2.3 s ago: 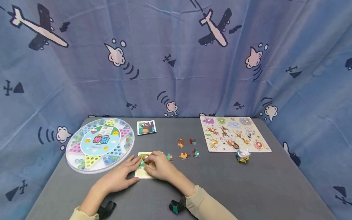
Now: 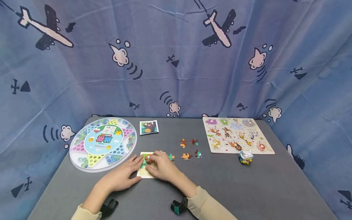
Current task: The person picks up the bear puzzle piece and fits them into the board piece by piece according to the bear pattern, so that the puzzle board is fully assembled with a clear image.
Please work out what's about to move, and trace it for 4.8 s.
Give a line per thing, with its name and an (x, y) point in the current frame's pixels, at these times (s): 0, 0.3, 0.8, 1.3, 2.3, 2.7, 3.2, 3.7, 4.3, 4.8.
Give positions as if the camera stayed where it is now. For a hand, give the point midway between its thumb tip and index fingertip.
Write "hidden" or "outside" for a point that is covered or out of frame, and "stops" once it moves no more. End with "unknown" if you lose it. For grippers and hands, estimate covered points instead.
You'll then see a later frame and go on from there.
right hand: (152, 165) (152, 165) (152, 165) (152, 166) (155, 163) (155, 163) (158, 160) (182, 141) (193, 140) (191, 143)

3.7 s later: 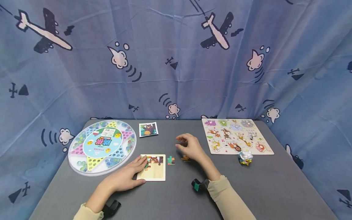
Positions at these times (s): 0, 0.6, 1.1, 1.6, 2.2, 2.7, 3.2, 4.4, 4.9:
brown and orange puzzle piece: (183, 145) (183, 145) (183, 145) (183, 145) (184, 144) (184, 141) (182, 140) (153, 167) (152, 166)
right hand: (182, 142) (193, 141) (191, 144) (190, 144) (191, 143) (192, 140) (189, 140) (160, 167) (159, 167)

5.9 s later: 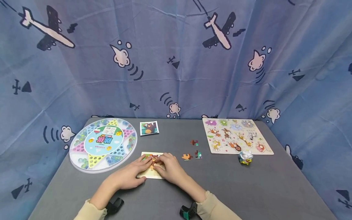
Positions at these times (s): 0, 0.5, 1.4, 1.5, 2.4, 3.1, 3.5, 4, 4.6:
right hand: (160, 165) (160, 165) (168, 154) (173, 150) (206, 138) (203, 143) stops

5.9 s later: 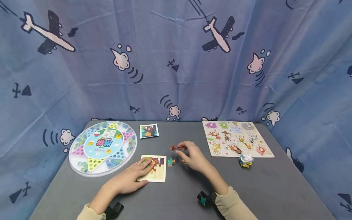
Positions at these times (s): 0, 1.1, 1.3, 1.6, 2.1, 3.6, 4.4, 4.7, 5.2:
dark brown and purple puzzle piece: (174, 149) (160, 168) stops
right hand: (182, 149) (168, 169) (167, 169) (167, 169) (168, 168) (167, 169) (167, 168) (167, 168) (175, 157)

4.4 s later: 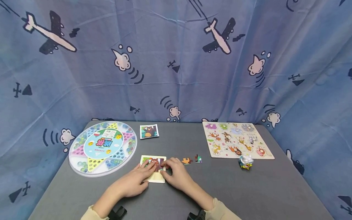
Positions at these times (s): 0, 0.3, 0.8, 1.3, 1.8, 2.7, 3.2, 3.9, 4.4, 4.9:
teal corner puzzle piece: hidden hidden (171, 162) (171, 162) (171, 162) (173, 160) (173, 157) (161, 158) (146, 169) (144, 173)
left hand: (159, 173) (159, 173) (152, 169) (152, 169) unknown
right hand: (167, 169) (167, 169) (175, 158) (180, 161) (178, 163) (180, 160) (181, 158) (168, 160) (154, 170) (152, 173)

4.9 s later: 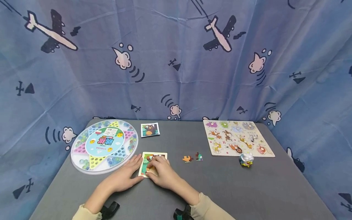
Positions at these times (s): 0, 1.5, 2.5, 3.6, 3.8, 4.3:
right hand: (153, 171) (153, 170) (193, 148) (196, 157) stops

